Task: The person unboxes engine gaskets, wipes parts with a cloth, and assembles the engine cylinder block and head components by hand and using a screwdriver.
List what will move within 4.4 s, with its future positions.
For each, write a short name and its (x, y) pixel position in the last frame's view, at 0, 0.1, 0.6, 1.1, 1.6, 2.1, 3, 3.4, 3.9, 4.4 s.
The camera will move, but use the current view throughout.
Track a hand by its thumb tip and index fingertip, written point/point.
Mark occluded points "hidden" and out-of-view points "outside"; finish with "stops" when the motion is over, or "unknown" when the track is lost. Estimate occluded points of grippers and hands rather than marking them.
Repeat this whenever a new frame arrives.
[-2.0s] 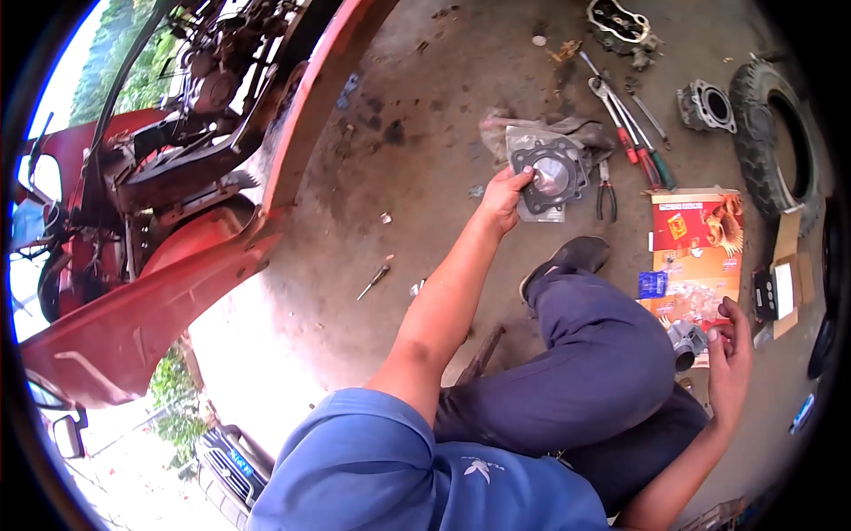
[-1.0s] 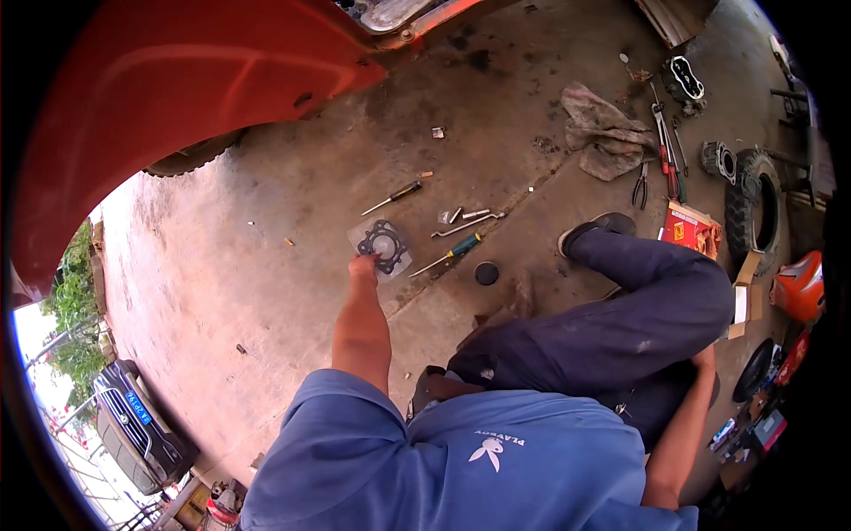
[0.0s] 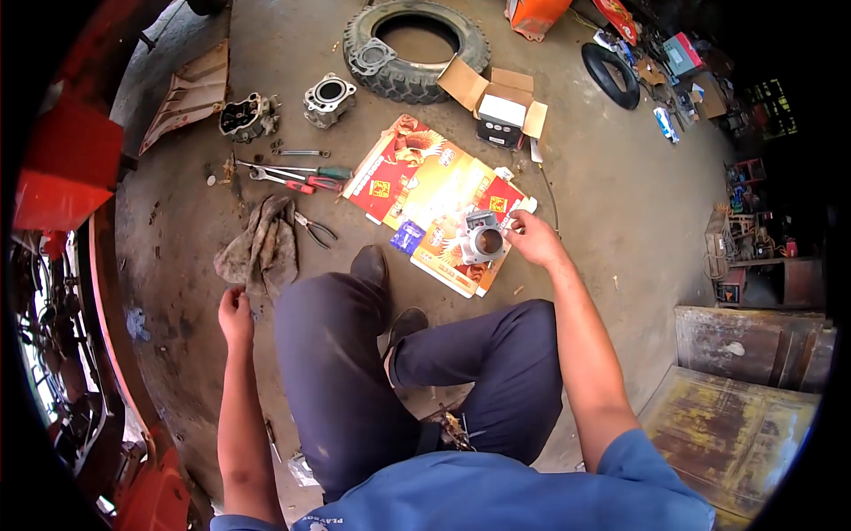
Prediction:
new silver cylinder block: (483, 239) (483, 239) (483, 239) (483, 239) (483, 239) (483, 239) (476, 251) (483, 241) (420, 206) (433, 216)
crinkled clear plastic bag: (448, 228) (448, 228) (448, 228) (448, 228) (448, 228) (450, 206) (349, 265) (333, 262) stops
left hand: (245, 294)/(246, 291) (281, 265)/(278, 258) (405, 233)/(404, 222) (353, 228)/(347, 223) (336, 231)/(335, 224) (355, 219)/(348, 209) (327, 282)/(325, 288) (303, 291)/(285, 277) (396, 235)/(386, 220) (432, 237)/(426, 219)
right hand: (502, 234)/(510, 216) (483, 235)/(489, 214) (448, 197)/(453, 173) (463, 199)/(466, 187) (464, 206)/(477, 183) (455, 204)/(460, 202) (464, 243)/(486, 209) (479, 224)/(500, 210) (428, 219)/(429, 187) (440, 231)/(433, 200)

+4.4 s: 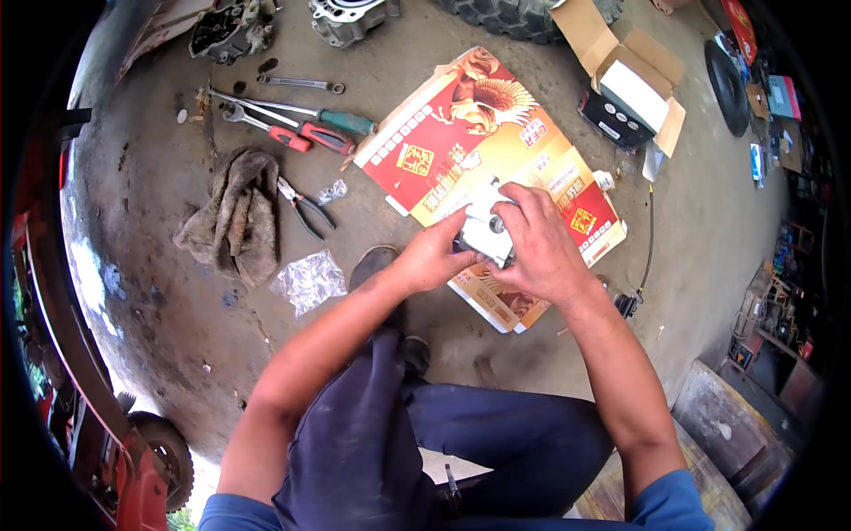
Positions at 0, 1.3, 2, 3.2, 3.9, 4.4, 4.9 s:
new silver cylinder block: (489, 226) (529, 172) (505, 152) (511, 139) stops
old stained cylinder block: (352, 17) (352, 17) (352, 17) (350, 6) (408, 208) (416, 192) (412, 193)
left hand: (479, 257)/(475, 220) (374, 131)/(372, 122) (367, 125)/(360, 112) (361, 25)/outside (416, 241)/(391, 153) (411, 211)/(370, 155) (363, 225)/(358, 202)
right hand: (494, 261)/(498, 211) (533, 207)/(554, 141) (496, 184)/(505, 117) (494, 356)/(503, 306) (476, 440)/(475, 384) (482, 416)/(484, 361) (474, 403)/(475, 347)

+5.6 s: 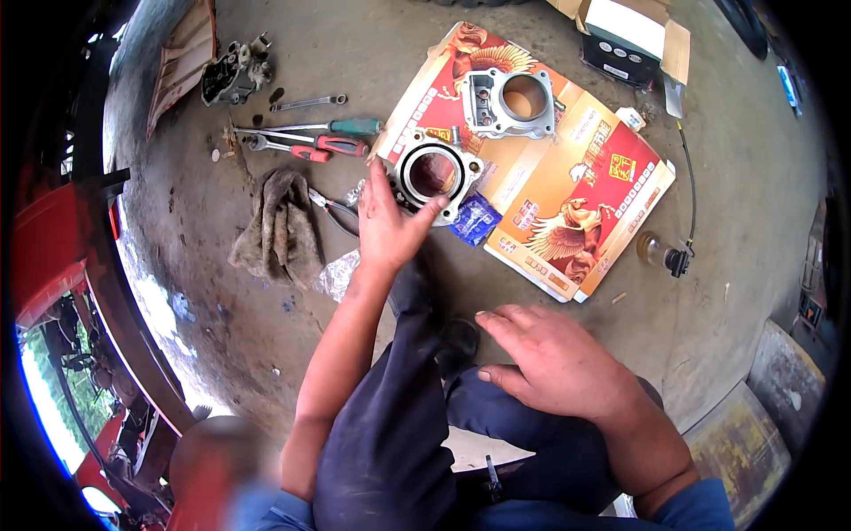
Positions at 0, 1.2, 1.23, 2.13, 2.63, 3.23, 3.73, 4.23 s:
old stained cylinder block: (435, 177) (436, 219) (444, 223) (508, 191) (514, 191) (511, 198) stops
left hand: (440, 201)/(374, 160) (368, 199)/(427, 191) (376, 199)/(436, 195) (455, 205)/(452, 200) (491, 191)/(487, 178) (479, 199)/(476, 178) (473, 225)/(479, 207) (479, 218)/(480, 209)
right hand: (489, 370)/(490, 319) (510, 260)/(533, 182) (507, 262)/(527, 182) (519, 214)/(545, 166) (522, 224)/(540, 169) (519, 319)/(533, 274) (500, 273)/(515, 224) (497, 270)/(513, 219)

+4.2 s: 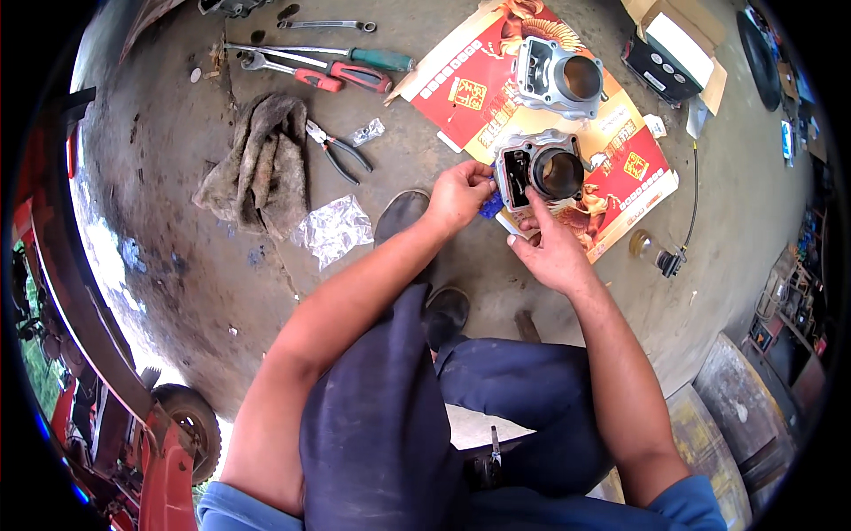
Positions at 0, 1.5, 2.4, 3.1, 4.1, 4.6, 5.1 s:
green and yellow screwdriver: hidden hidden (326, 378) (324, 371) (496, 320) (627, 316) (604, 256)
left hand: (493, 184)/(494, 176) (501, 183)/(497, 180) (266, 383)/(274, 383) (349, 374)/(337, 374) (421, 299)/(420, 288) (450, 301)/(447, 298) (486, 205)/(471, 166)
right hand: (511, 242)/(531, 192) (518, 239)/(532, 184) (532, 224)/(525, 197) (515, 261)/(506, 236) (550, 349)/(546, 306) (602, 348)/(587, 321) (559, 271)/(569, 253)

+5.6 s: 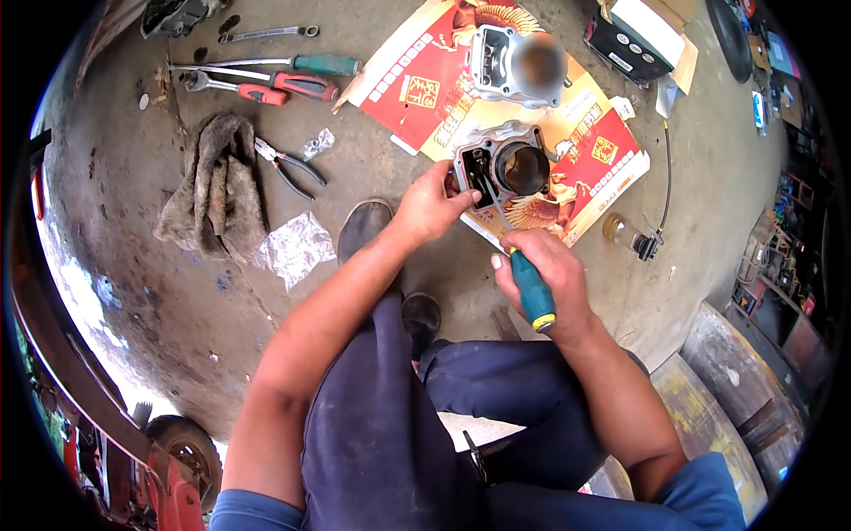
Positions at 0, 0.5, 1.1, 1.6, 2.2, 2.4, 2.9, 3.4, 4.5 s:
green and yellow screwdriver: (519, 259) (484, 269) (494, 259) (490, 265) (540, 243) (553, 238) (513, 258) (515, 251) (566, 200)
right hand: (500, 261)/(509, 244) (461, 276)/(481, 249) (451, 274)/(476, 245) (449, 273)/(472, 246) (506, 235)/(512, 224) (521, 230)/(525, 221) (490, 260)/(496, 246) (486, 247)/(501, 236) (528, 191)/(526, 196)

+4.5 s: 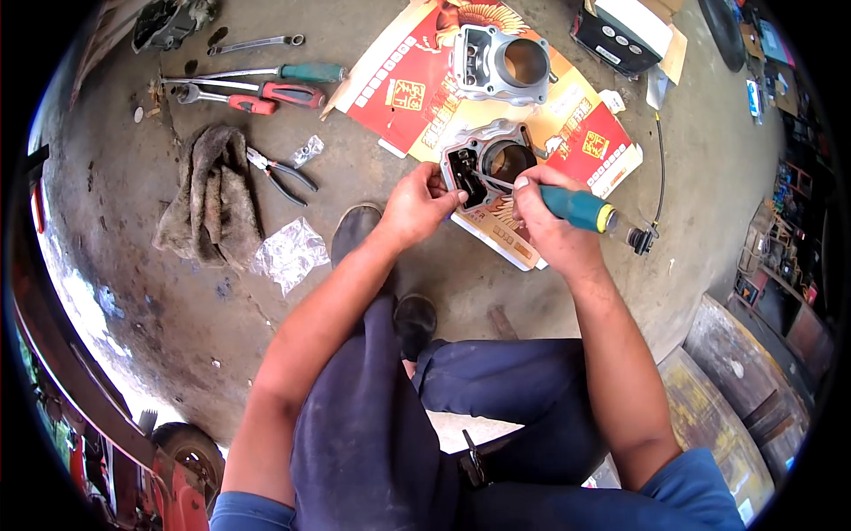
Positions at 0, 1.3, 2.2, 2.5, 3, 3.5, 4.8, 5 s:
green and yellow screwdriver: (548, 198) (498, 241) (516, 227) (521, 226) (666, 196) (546, 186) (553, 133) (553, 133)
left hand: (464, 197)/(450, 180) (460, 183)/(435, 184) (444, 187)/(441, 176) (446, 190)/(443, 176) (446, 189)/(437, 178) (443, 186)/(438, 177) (401, 168)/(395, 155) (400, 155)/(391, 137)
right hand: (514, 190)/(513, 195) (473, 230)/(482, 222) (493, 221)/(499, 216) (498, 220)/(502, 214) (645, 176)/(634, 181) (555, 181)/(557, 157) (491, 189)/(521, 140) (491, 189)/(520, 138)

